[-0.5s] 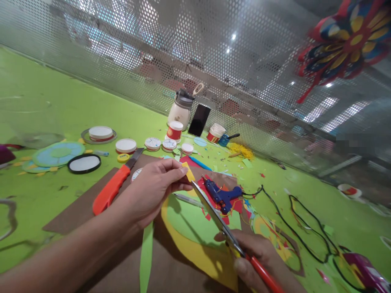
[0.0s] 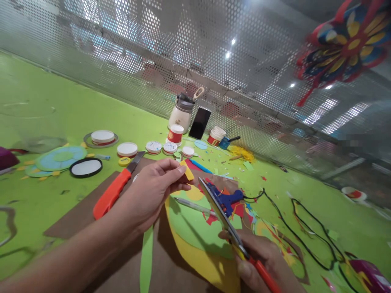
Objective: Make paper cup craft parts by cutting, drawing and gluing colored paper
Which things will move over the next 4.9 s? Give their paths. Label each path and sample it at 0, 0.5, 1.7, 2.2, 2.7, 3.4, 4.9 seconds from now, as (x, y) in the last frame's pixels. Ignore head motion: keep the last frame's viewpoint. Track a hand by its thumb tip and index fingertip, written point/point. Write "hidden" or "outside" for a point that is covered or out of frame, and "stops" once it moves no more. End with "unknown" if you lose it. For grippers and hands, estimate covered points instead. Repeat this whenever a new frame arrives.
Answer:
right hand: (236, 267)/(220, 248) (234, 268)/(218, 238) (224, 276)/(213, 236) (228, 268)/(214, 234) (225, 266)/(214, 237) (222, 265)/(218, 251) (232, 274)/(216, 242)

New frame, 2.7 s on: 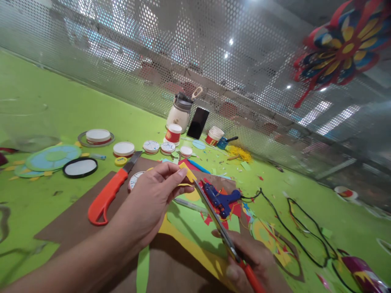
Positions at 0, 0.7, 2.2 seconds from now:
right hand: (224, 268)/(212, 238) (221, 266)/(216, 252) (230, 275)/(215, 242)

